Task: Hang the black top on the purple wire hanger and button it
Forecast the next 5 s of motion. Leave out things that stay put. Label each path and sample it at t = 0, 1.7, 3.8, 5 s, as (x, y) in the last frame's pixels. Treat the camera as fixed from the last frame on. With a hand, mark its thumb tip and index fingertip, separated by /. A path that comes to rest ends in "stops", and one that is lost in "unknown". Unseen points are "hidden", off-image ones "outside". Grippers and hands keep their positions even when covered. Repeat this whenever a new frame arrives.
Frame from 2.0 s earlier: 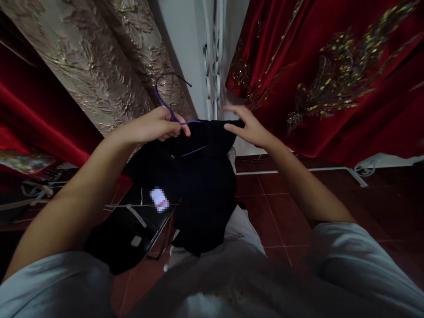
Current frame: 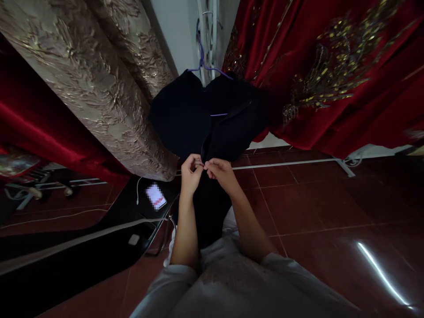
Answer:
black short-sleeved top: (207, 150) (208, 161) (204, 166) (209, 147)
left hand: (202, 167)/(202, 162) (178, 114)/(176, 120) (166, 103)/(171, 105) (170, 99)/(169, 102)
right hand: (205, 162)/(205, 170) (198, 133)/(205, 138) (226, 114)/(232, 117) (264, 82)/(249, 107)

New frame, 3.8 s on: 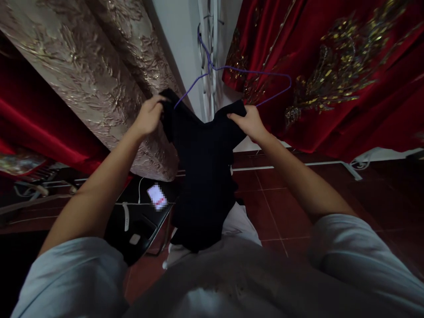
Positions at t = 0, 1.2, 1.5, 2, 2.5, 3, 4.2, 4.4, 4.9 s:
black short-sleeved top: (204, 168) (210, 150) (220, 136) (198, 181) (204, 150) (206, 153) (210, 145) (213, 145) (213, 146)
purple wire hanger: (212, 71) (205, 67) (187, 60) (178, 122) (233, 52) (211, 63) (218, 71) stops
left hand: (167, 105)/(173, 107) (171, 101)/(170, 104) (181, 89)/(174, 94) (203, 112)/(206, 110) unknown
right hand: (227, 117)/(233, 120) (265, 85)/(250, 109) (305, 25)/(254, 85) (203, 134)/(206, 97) (241, 109)/(261, 88) (243, 113)/(250, 82) (210, 164)/(215, 180) (216, 162)/(218, 175) (210, 164)/(213, 172)

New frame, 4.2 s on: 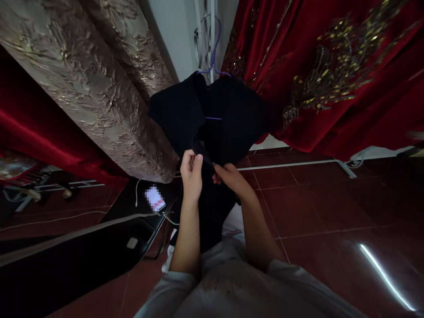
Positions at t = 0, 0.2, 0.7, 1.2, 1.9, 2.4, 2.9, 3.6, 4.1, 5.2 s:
black short-sleeved top: (209, 146) (212, 145) (212, 146) (207, 147) (212, 144) (212, 146) (210, 148) (213, 157) (214, 161) (208, 181)
left hand: (204, 155)/(203, 160) (212, 164)/(212, 158) (213, 166)/(215, 165) (208, 164)/(208, 167) (211, 161)/(215, 159) (213, 167)/(212, 164) (214, 163)/(214, 164) (228, 90)/(217, 94) (178, 134)/(179, 137) (205, 154)/(202, 153)
right hand: (209, 165)/(215, 180) (215, 162)/(217, 176) (210, 165)/(212, 173) (212, 129)/(212, 136) (215, 159)/(218, 165) (216, 164)/(215, 170) (215, 134)/(214, 141) (218, 102)/(220, 110) (215, 135)/(219, 140) (216, 118)/(217, 124)

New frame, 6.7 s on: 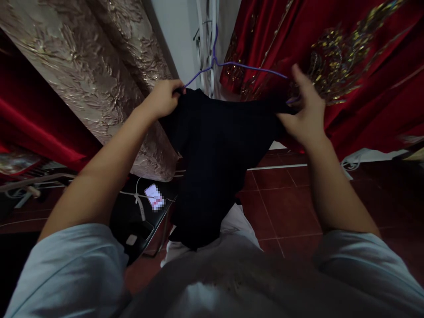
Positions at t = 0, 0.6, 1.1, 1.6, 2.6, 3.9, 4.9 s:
black short-sleeved top: (211, 157) (211, 153) (211, 149) (212, 144) (202, 166) (214, 144) (207, 149)
purple wire hanger: (215, 64) (215, 64) (216, 68) (196, 38) (171, 86) (206, 72) (206, 72)

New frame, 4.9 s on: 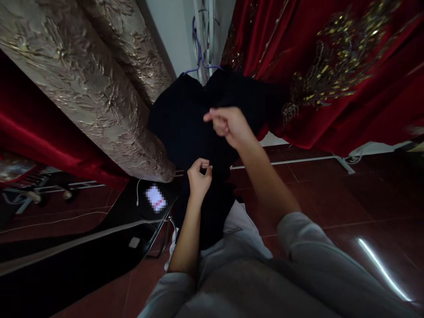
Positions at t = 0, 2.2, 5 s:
black short-sleeved top: (208, 148) (207, 179) (208, 151)
purple wire hanger: (201, 66) (201, 66) (163, 66)
left hand: (211, 165)/(210, 164) (201, 151)/(195, 150) (170, 89)/(163, 90)
right hand: (209, 109)/(206, 120) (213, 127)/(214, 126) (269, 49)/(226, 93)

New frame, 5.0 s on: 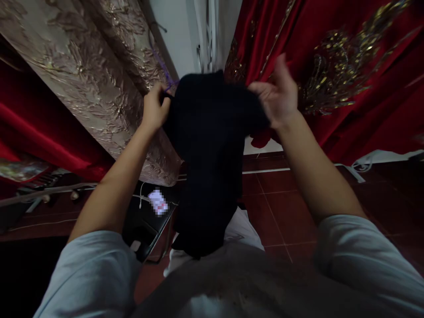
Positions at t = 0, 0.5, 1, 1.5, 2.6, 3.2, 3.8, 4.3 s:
black short-sleeved top: (209, 157) (195, 190) (208, 154) (208, 156) (211, 153) (211, 152) (213, 160) (207, 165)
purple wire hanger: (168, 81) (186, 127) (224, 65) (215, 64) (215, 79) stops
left hand: (175, 99)/(168, 100) (212, 129)/(208, 120) (179, 134)/(178, 133) (189, 140)/(182, 131) (212, 177)/(208, 171) (216, 171)/(211, 168) (213, 121)/(209, 109) (156, 90)/(163, 92)
right hand: (265, 67)/(227, 104) (210, 132)/(205, 114) (246, 113)/(259, 80) (246, 111)/(250, 76) (213, 171)/(217, 182) (216, 165)/(218, 173) (215, 90)/(221, 105) (210, 137)/(214, 142)

